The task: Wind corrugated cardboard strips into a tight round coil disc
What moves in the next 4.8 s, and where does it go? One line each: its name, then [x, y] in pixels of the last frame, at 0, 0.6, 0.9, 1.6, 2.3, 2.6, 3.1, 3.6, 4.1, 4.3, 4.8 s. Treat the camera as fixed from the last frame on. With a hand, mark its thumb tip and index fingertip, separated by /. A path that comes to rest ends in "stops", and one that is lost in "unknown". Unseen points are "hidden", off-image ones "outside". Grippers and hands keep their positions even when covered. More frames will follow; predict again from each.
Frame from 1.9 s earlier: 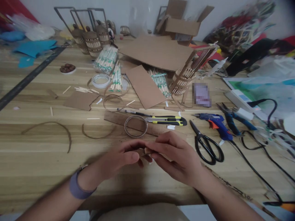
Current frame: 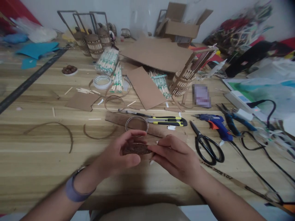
coiled corrugated cardboard disc with trailing strip: [136, 149] [137, 154] [140, 155] [138, 150] [137, 151] [139, 151] [137, 144] [136, 154] [137, 145] [136, 146] [137, 149]
left hand: [143, 161]/[146, 136] [139, 178]/[143, 136] [134, 177]/[144, 132] [143, 172]/[145, 140] [129, 166]/[145, 145] [128, 162]/[146, 137] [145, 156]/[141, 132] [122, 172]/[144, 134] [145, 158]/[142, 133] [146, 159]/[140, 131] [145, 166]/[142, 136]
right hand: [153, 154]/[146, 148] [153, 153]/[155, 156] [154, 147]/[155, 151] [149, 149]/[156, 159] [151, 152]/[144, 148] [158, 150]/[146, 141] [154, 148]/[151, 150] [154, 154]/[145, 147] [154, 146]/[150, 149] [154, 148]/[147, 150] [152, 157]/[142, 154]

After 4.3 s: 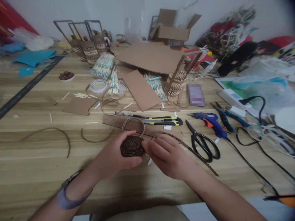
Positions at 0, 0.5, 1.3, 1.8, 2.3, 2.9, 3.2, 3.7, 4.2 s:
coiled corrugated cardboard disc with trailing strip: [132, 147] [133, 150] [134, 151] [135, 154] [130, 150] [134, 161] [134, 160] [132, 153] [135, 157]
left hand: [142, 160]/[136, 133] [142, 166]/[139, 137] [142, 163]/[143, 137] [141, 167]/[143, 141] [138, 164]/[138, 138] [137, 174]/[145, 150] [136, 173]/[144, 150] [135, 161]/[141, 141] [136, 166]/[143, 146]
right hand: [149, 148]/[143, 150] [148, 156]/[138, 154] [138, 158]/[146, 152] [148, 140]/[152, 146] [141, 136]/[136, 137] [149, 135]/[146, 123] [153, 128]/[148, 123] [162, 122]/[158, 116] [153, 131]/[146, 131]

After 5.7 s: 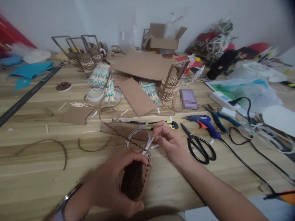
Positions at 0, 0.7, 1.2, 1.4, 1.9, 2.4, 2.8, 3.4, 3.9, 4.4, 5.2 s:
coiled corrugated cardboard disc with trailing strip: [134, 180] [133, 164] [135, 159] [135, 157] [136, 157] [137, 157] [136, 156] [137, 160] [140, 162] [133, 154] [135, 155]
thin roll of double-sided tape: [139, 141] [144, 130] stops
left hand: [141, 207]/[147, 166] [142, 181]/[141, 150] [143, 171]/[142, 145] [142, 168]/[143, 145] [142, 166]/[142, 145] [142, 165]/[141, 146] [141, 166]/[139, 149] [141, 167]/[142, 153] [143, 168]/[145, 149] [132, 160]/[137, 141] [133, 162]/[139, 142]
right hand: [155, 132]/[155, 135] [151, 138]/[141, 122] [150, 145]/[147, 141] [150, 147]/[147, 143] [146, 147]/[143, 144] [144, 147]/[143, 144] [142, 148]/[143, 142] [142, 152]/[140, 131] [143, 149]/[141, 136] [140, 156]/[151, 154] [142, 149]/[144, 152]

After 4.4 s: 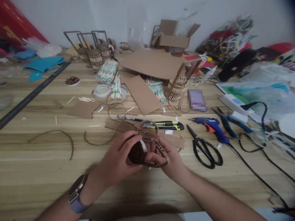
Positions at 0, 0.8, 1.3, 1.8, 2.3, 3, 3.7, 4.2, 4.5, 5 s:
coiled corrugated cardboard disc with trailing strip: [137, 152] [138, 153] [139, 154] [139, 154] [138, 153] [140, 158] [133, 145] [135, 145] [134, 143] [133, 149]
left hand: [135, 157]/[142, 138] [136, 159]/[143, 140] [136, 159]/[143, 141] [136, 160]/[143, 142] [135, 159]/[142, 140] [145, 170]/[147, 140] [141, 156]/[133, 129] [137, 147]/[132, 128] [137, 145]/[130, 126] [141, 151]/[136, 139]
right hand: [144, 154]/[155, 153] [146, 147]/[148, 151] [147, 147]/[148, 153] [149, 146]/[149, 154] [148, 146]/[147, 150] [158, 135]/[159, 139] [172, 121]/[166, 120] [138, 150]/[144, 160] [144, 146]/[149, 154] [141, 150]/[151, 160]

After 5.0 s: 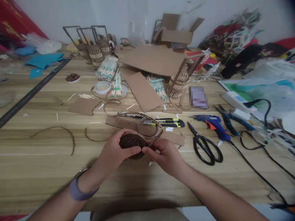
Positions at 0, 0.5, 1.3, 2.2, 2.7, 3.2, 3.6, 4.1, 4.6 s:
coiled corrugated cardboard disc with trailing strip: [133, 145] [132, 147] [131, 148] [139, 157] [139, 160] [140, 159] [140, 165] [139, 142] [141, 139]
left hand: [141, 147]/[136, 136] [140, 143]/[137, 139] [139, 144]/[137, 140] [145, 160]/[145, 158] [147, 163]/[145, 162] [148, 162]/[143, 161] [146, 172]/[150, 146] [140, 145]/[141, 137] [138, 140]/[142, 140]
right hand: [142, 147]/[151, 156] [139, 149]/[149, 159] [144, 145]/[144, 146] [148, 147]/[146, 151] [144, 151]/[145, 157] [143, 154]/[141, 150] [143, 160]/[141, 162] [148, 138]/[151, 139] [148, 135]/[152, 138]

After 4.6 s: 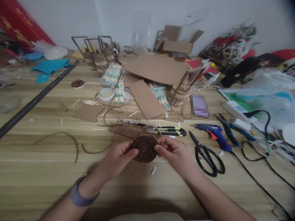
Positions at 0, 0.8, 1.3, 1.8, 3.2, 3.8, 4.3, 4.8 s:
coiled corrugated cardboard disc with trailing strip: [145, 149] [160, 164] [196, 90] hidden [137, 144] [139, 149] [137, 145] [133, 140]
left hand: [142, 150]/[145, 149] [140, 157]/[146, 152] [139, 149]/[141, 152] [138, 149]/[141, 154] [141, 150]/[142, 130] [147, 165]/[145, 132] [144, 153]/[143, 133] [137, 145]/[135, 129]
right hand: [152, 145]/[155, 147] [173, 158]/[183, 160] [202, 93]/[201, 94] unknown

